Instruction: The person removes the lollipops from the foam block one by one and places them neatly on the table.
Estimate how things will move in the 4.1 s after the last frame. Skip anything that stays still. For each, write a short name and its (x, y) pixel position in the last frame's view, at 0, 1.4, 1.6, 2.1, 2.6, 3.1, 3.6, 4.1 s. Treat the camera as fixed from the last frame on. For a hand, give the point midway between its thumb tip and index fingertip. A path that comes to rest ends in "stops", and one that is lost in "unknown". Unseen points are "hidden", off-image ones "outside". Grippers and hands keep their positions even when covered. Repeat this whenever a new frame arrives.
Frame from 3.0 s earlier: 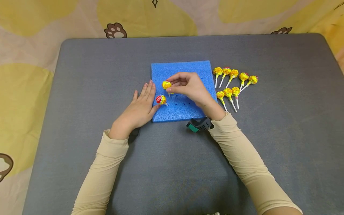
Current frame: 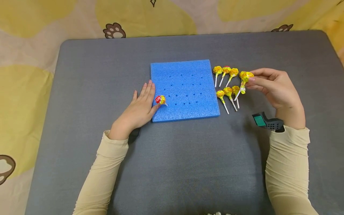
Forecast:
yellow wrapped lollipop: (243, 80) (244, 94) stops
right hand: (247, 77) (245, 90) (246, 90) (248, 81) (227, 80) (201, 89) (176, 96) (164, 99)

